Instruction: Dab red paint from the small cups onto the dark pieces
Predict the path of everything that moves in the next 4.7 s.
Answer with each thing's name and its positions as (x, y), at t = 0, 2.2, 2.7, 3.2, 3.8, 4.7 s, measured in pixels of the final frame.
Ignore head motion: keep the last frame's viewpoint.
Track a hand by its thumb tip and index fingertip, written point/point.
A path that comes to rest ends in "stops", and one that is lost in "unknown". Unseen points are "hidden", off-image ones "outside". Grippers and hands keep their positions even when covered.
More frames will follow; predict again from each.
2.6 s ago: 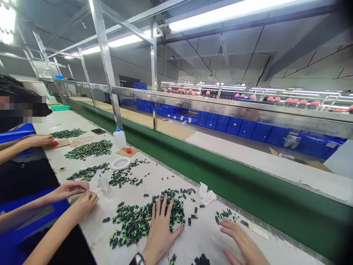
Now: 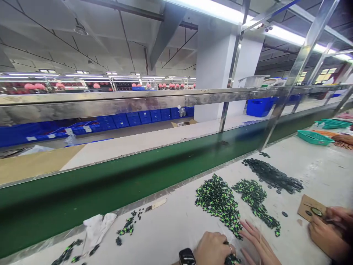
thin wooden stick: hidden (238, 259) outside (239, 258) outside outside
small heap of green-black pieces: (233, 259) (222, 251) outside outside outside outside
right hand: (240, 245)/(233, 227) outside/(216, 232) outside/(213, 264) outside/(218, 238) outside outside/(227, 259)

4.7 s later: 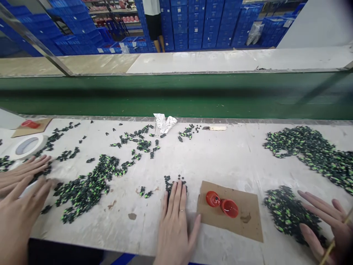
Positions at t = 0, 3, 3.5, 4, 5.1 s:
thin wooden stick: (336, 241) hidden (319, 233) (274, 223) (315, 253)
tiny dark round piece: hidden hidden (186, 221) (214, 230) hidden
left hand: (192, 211)/(184, 185) (160, 216)/(171, 221) (179, 219)/(186, 224) (206, 232)/(214, 235) unknown

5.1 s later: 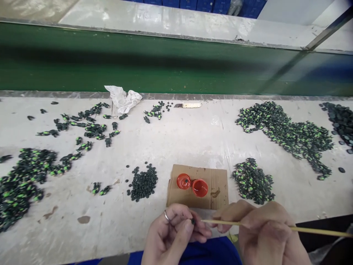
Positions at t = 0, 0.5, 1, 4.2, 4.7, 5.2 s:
thin wooden stick: (276, 227) (278, 229) (270, 247) (270, 246) (278, 239) (270, 175)
green-black plastic piece: hidden hidden hidden (218, 253) (224, 246) (232, 155)
right hand: (269, 219)/(245, 227) (264, 223)/(239, 231) outside/(216, 234) (216, 255)/(209, 253) (217, 255)/(215, 240) (235, 160)/(230, 160)

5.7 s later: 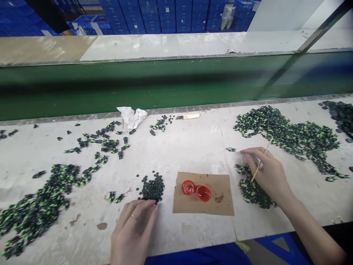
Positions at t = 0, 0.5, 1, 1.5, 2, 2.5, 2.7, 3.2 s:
thin wooden stick: (261, 160) (268, 178) (265, 186) (261, 199) (254, 204) (234, 201) (239, 197) (238, 190)
tiny dark round piece: hidden hidden hidden (162, 204) (164, 204) (165, 204) (173, 208) (189, 211)
left hand: (154, 208)/(155, 204) (154, 205)/(157, 202) (157, 211)/(163, 206) (159, 212)/(161, 206) (159, 206)/(163, 208) (158, 205)/(163, 212) (168, 208)/(172, 212) (186, 210)/(188, 213)
right hand: (243, 154)/(241, 153) (247, 175)/(242, 173) unknown

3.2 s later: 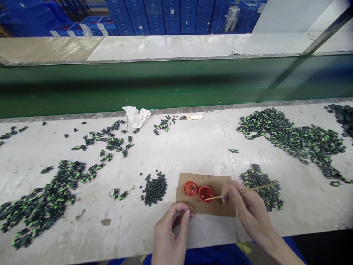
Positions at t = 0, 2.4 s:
thin wooden stick: (241, 191) (295, 197)
tiny dark round piece: (191, 211) (186, 227)
left hand: (188, 209)/(190, 213) (189, 227)/(188, 233)
right hand: (229, 185)/(223, 202) (268, 192)/(259, 188)

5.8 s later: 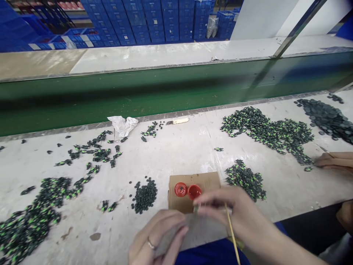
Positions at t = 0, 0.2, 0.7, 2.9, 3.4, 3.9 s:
thin wooden stick: (232, 232) (233, 156) (245, 172) hidden hidden (285, 236)
green-black plastic piece: (196, 209) (216, 158) (220, 152) stops
right hand: (199, 202)/(198, 201) (215, 156)/(217, 157) (227, 166)/(222, 165) unknown

